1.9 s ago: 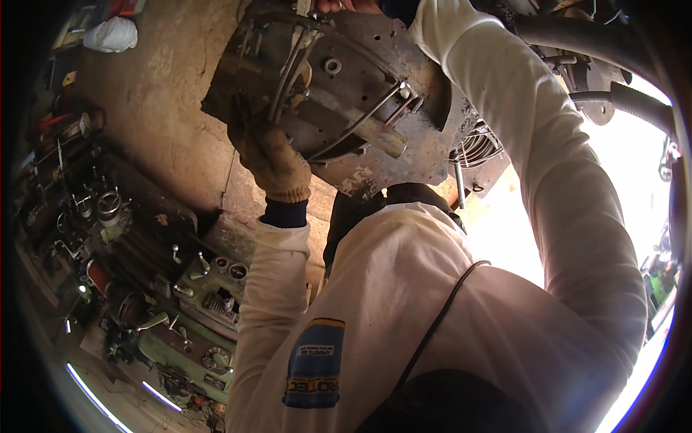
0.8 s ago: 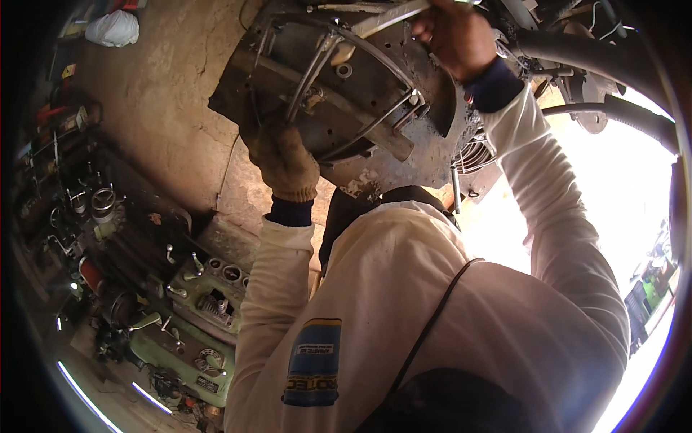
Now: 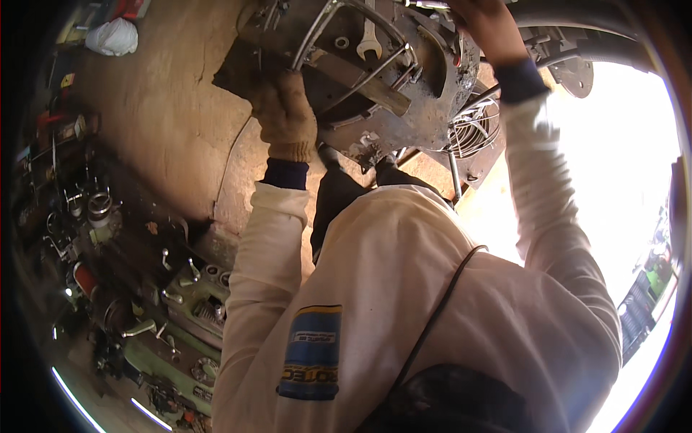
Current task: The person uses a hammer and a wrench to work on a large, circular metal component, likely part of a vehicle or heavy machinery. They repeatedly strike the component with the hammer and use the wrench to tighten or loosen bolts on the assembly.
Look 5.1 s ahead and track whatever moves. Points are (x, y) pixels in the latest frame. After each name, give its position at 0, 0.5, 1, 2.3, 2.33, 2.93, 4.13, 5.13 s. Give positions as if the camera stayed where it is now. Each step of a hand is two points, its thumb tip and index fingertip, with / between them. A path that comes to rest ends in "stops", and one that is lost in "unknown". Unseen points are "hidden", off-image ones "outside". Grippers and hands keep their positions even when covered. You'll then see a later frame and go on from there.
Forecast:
metal-handled ball-peen hammer: (452, 165) (452, 165) (452, 165) (452, 165) (452, 165) (457, 160) (432, 172) (439, 152)
left hand: (298, 75)/(286, 68) (233, 93)/(232, 86) (266, 33)/(266, 16) (328, 84)/(318, 41) (326, 84)/(316, 41) (299, 79)/(287, 37) (277, 29)/(279, 13) (282, 31)/(286, 15)
right hand: outside/(447, 3) (461, 169)/(462, 169) (411, 227)/(416, 232) (473, 69)/(473, 71) (468, 52)/(471, 52) (445, 161)/(444, 166) (391, 204)/(402, 196) (385, 184)/(391, 181)

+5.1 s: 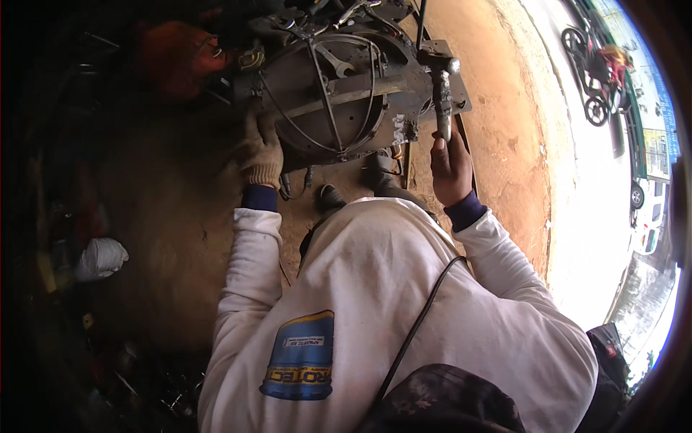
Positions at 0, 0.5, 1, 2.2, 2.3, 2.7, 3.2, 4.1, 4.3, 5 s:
metal-handled ball-peen hammer: (441, 92) (256, 134) (249, 141) (236, 126) (212, 119) (224, 119) (199, 116) (410, 108) (407, 105) (429, 89)
left hand: (265, 115)/(254, 104) (309, 173)/(301, 155) (255, 176)/(266, 183) (244, 165)/(245, 170) (229, 165)/(237, 165) (234, 159)/(241, 163) (227, 161)/(240, 163) (269, 117)/(251, 111) (273, 115)/(256, 104) (262, 127)/(240, 111)
right hand: (436, 141)/(434, 140) (315, 209)/(298, 155) (397, 98)/(401, 81) (387, 89)/(383, 83) (389, 89)/(385, 84) (389, 88)/(384, 82) (399, 85)/(397, 76) (413, 148)/(419, 144) (414, 144)/(421, 139) (414, 145)/(411, 132)

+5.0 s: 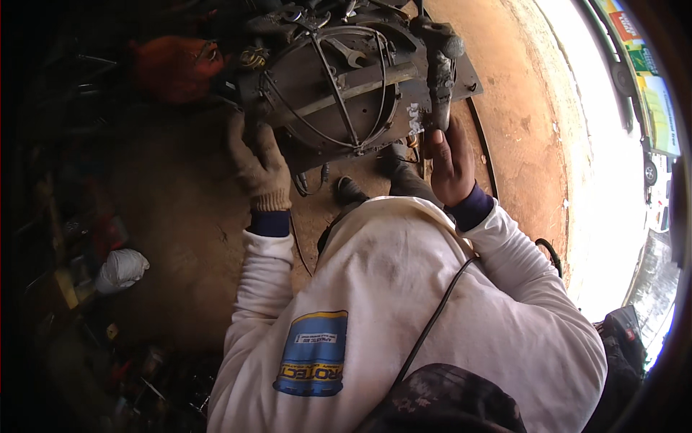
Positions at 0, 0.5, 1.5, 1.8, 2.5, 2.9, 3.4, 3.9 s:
metal-handled ball-peen hammer: (440, 76) (212, 167) (245, 140) (260, 141) (426, 16) outside (322, 3) (303, 9)
left hand: (274, 129)/(249, 114) (273, 198)/(269, 186) (265, 186)/(271, 193) (272, 188)/(269, 195) (353, 165)/(341, 148) (335, 143)/(317, 129) (347, 116)/(308, 101) (372, 114)/(309, 91)
right hand: (430, 134)/(426, 120) (334, 176)/(324, 134) (407, 73)/(405, 68) (406, 75)/(405, 68) (430, 50)/(434, 46) (350, 5)/outside (310, 11)/(306, 6) (380, 7)/outside

